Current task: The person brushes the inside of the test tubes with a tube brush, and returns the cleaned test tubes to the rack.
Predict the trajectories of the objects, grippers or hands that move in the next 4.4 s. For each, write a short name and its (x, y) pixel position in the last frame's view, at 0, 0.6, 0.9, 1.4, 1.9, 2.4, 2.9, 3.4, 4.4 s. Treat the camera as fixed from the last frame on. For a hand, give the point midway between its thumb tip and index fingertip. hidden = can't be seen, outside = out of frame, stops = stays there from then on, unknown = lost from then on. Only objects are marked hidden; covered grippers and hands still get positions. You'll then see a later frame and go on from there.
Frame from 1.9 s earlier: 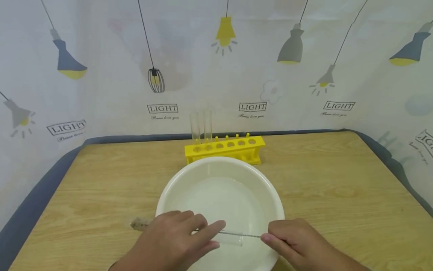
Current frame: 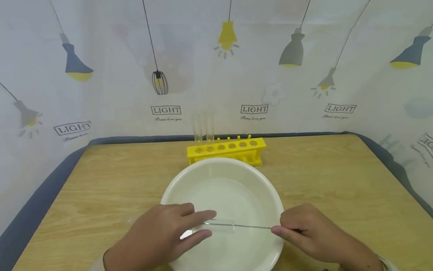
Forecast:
clear glass test tube: (181, 224) (175, 216) (172, 214) (169, 211) (166, 209) (162, 207) (162, 206) (163, 207) (161, 209)
wire-handled tube brush: (229, 225) (235, 217) (236, 214) (241, 210) (245, 208) (249, 205) (254, 203) (256, 200) (253, 197)
left hand: (214, 221) (207, 213) (205, 209) (201, 207) (196, 204) (192, 204) stops
right hand: (280, 232) (290, 221) (294, 217) (298, 214) (302, 212) (305, 208) (311, 203) (312, 200) (307, 201)

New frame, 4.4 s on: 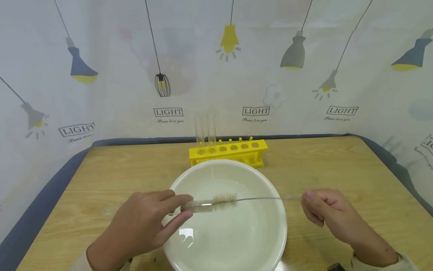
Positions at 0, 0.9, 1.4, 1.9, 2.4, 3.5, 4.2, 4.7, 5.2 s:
clear glass test tube: (163, 209) (168, 213) (171, 215) (174, 221) (181, 220) (190, 228) (187, 231) stops
wire-handled tube brush: (254, 198) (248, 210) (242, 214) (235, 220) (231, 223) (217, 234) (213, 237) (216, 237) (218, 231)
left hand: (193, 204) (198, 210) (202, 213) (208, 219) (215, 221) (225, 232) (224, 233) (223, 234) (219, 231)
right hand: (309, 202) (304, 211) (298, 217) (289, 222) (282, 228) (264, 246) (265, 250) (268, 250) (276, 242)

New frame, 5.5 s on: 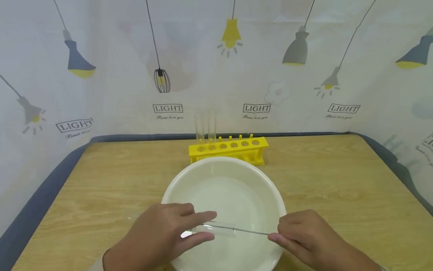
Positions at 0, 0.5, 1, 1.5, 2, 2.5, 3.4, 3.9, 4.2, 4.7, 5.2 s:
clear glass test tube: (181, 224) (176, 214) (173, 212) (170, 210) (168, 207) (167, 207) (161, 203) (152, 200) (149, 199) (146, 197) (146, 188)
wire-handled tube brush: (223, 227) (228, 220) (232, 216) (239, 212) (243, 210) (245, 209) (249, 206) (250, 205) (252, 202) (255, 200) (263, 203)
left hand: (216, 222) (208, 214) (206, 210) (203, 208) (201, 204) (199, 204) (192, 203) (174, 198) (172, 196) (169, 193) (164, 176)
right hand: (280, 238) (276, 231) (285, 225) (297, 216) (298, 213) (298, 213) (303, 210) (304, 209) (307, 208) (310, 205) (307, 205)

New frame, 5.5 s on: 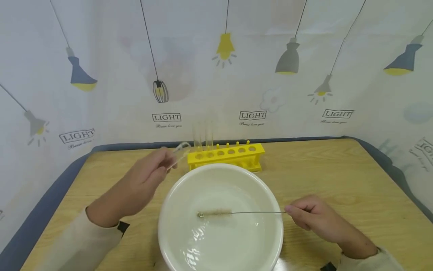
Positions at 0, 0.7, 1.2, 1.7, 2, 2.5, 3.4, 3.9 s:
clear glass test tube: (161, 166) (207, 121) (216, 115) (214, 123) (210, 136) (210, 139) hidden hidden
wire-handled tube brush: (253, 212) (249, 213) (246, 213) stops
left hand: (174, 165) (214, 119) (222, 110) (219, 119) (221, 127) (220, 130) (222, 138) (221, 132)
right hand: (294, 212) (288, 213) (283, 214) (280, 215) (277, 214) stops

